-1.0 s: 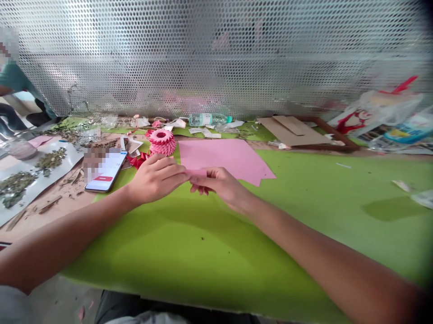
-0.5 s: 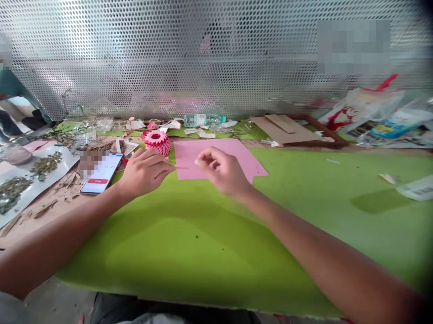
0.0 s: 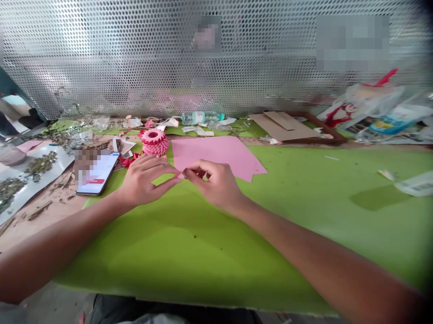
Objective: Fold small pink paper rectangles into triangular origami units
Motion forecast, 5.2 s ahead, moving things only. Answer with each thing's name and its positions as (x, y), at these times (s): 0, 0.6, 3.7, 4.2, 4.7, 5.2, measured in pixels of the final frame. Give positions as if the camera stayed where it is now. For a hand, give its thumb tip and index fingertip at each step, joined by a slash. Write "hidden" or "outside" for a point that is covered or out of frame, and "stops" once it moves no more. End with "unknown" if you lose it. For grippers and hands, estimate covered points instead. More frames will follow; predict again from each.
small pink folded paper piece: (182, 175) (181, 179) (183, 189) stops
right hand: (186, 172)/(184, 177) (183, 174)/(180, 184) (183, 187)/(186, 185) (183, 186)/(187, 184) (184, 185)/(184, 183) (192, 184)/(185, 183)

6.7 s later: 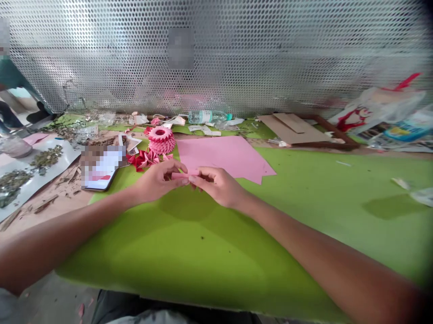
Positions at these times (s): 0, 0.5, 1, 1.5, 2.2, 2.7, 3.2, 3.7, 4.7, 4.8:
small pink folded paper piece: (184, 176) (191, 177) (190, 170) (186, 169) (190, 177) (190, 188) (188, 191) (189, 181) (187, 177) (185, 174)
left hand: (188, 180)/(186, 174) (187, 180)/(187, 177) (189, 174)/(180, 185) (186, 172)/(175, 186) (188, 176)/(179, 188) (186, 185)/(185, 193) (187, 187)/(187, 195) (182, 178)/(183, 185) (185, 170)/(179, 168) (184, 167)/(178, 163)
right hand: (189, 176)/(191, 186) (191, 178)/(192, 185) (186, 180)/(186, 185) (189, 177)/(186, 186) (190, 173)/(193, 183) (187, 179)/(190, 184) (187, 182)/(188, 185) (191, 173)/(192, 177) (192, 176)/(188, 168) (189, 178)/(187, 177)

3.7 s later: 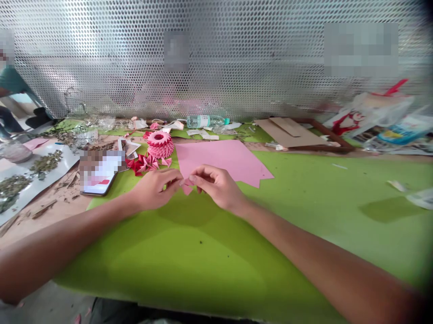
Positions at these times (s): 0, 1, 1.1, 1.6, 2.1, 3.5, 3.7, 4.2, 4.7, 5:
small pink folded paper piece: (187, 185) (185, 181) (183, 178) (184, 174) (182, 173) (187, 172) (188, 172) (187, 173) (185, 169) (183, 166)
left hand: (180, 182)/(181, 189) (183, 174)/(177, 172) (182, 172)/(176, 168) (186, 179)/(180, 183) (183, 171)/(178, 180) (192, 178)/(186, 189) (192, 179)/(184, 193) (190, 179)/(183, 192) (186, 175)/(178, 188) (187, 177)/(181, 188)
right hand: (189, 177)/(190, 181) (190, 180)/(186, 172) (187, 182)/(185, 181) (187, 180)/(185, 184) (190, 185)/(183, 184) (184, 182)/(186, 190) (187, 177)/(186, 189) (185, 183)/(186, 189) (186, 183)/(189, 181) (186, 182)/(186, 177)

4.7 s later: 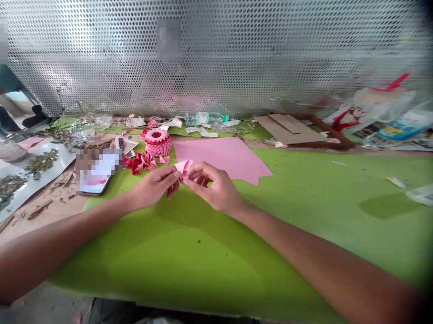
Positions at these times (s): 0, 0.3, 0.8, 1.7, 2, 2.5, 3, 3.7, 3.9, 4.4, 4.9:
small pink folded paper piece: (183, 167) (181, 164) (179, 183) (184, 173) (182, 173) (180, 172) (183, 174) (184, 174) (182, 172) (184, 178) (190, 171)
left hand: (184, 173)/(177, 186) (185, 175)/(179, 186) (180, 185)/(175, 173) (185, 180)/(184, 177) (185, 178)/(180, 176) (185, 176)/(181, 170) (186, 176)/(180, 180) (188, 177)/(182, 180) (181, 169)/(179, 174) (181, 174)/(181, 182) (188, 177)/(178, 191)
right hand: (184, 181)/(187, 179) (184, 181)/(184, 175) (195, 169)/(195, 173) (183, 179)/(182, 174) (198, 167)/(197, 171) (184, 187)/(181, 187) (185, 189)/(179, 189) (182, 186)/(181, 186) (185, 182)/(182, 182) (181, 189)/(185, 178) (184, 182)/(192, 172)

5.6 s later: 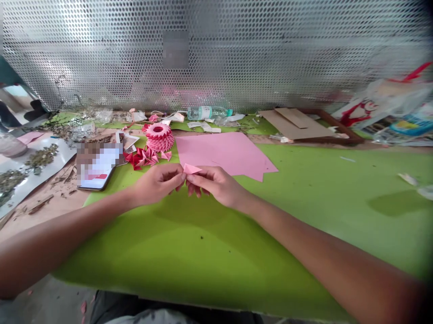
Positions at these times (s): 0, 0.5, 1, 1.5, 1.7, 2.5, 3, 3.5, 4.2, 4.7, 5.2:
small pink folded paper piece: (191, 169) (191, 170) (188, 174) (187, 177) (186, 175) (184, 177) (185, 173) (185, 177) (186, 177) (189, 177) (190, 172)
left hand: (186, 175)/(179, 188) (186, 175)/(181, 189) (187, 175)/(178, 190) (185, 173)/(175, 193) (180, 170)/(175, 190) (181, 176)/(175, 181) (179, 172)/(171, 180) (180, 174)/(172, 182) (181, 175)/(170, 184) (185, 178)/(184, 176) (182, 178)/(190, 182)
right hand: (187, 178)/(184, 187) (187, 179)/(185, 186) (190, 173)/(191, 189) (189, 174)/(194, 187) (190, 174)/(192, 183) (188, 178)/(190, 186) (194, 169)/(192, 179) (187, 173)/(186, 187) (188, 174)/(185, 184) (190, 171)/(196, 187) (192, 167)/(193, 181)

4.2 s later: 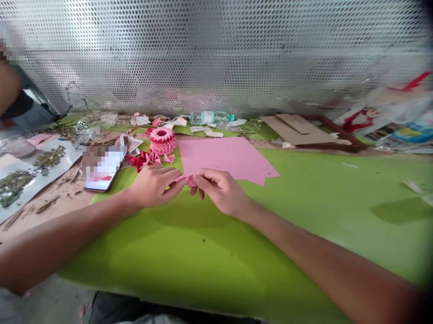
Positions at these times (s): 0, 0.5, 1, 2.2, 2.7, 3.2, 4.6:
small pink folded paper piece: (189, 181) (192, 180) (193, 176) (187, 175) (188, 172) (188, 174) (188, 177)
left hand: (184, 178)/(173, 187) (188, 182)/(186, 179) (185, 182)/(192, 186) (187, 178)/(183, 175) (186, 176)/(185, 177) (186, 172)/(177, 169) (182, 173)/(185, 174)
right hand: (191, 178)/(187, 188) (193, 175)/(199, 191) (195, 171)/(195, 185) (189, 172)/(186, 184) (190, 173)/(187, 182) (191, 172)/(186, 179) (196, 172)/(192, 187)

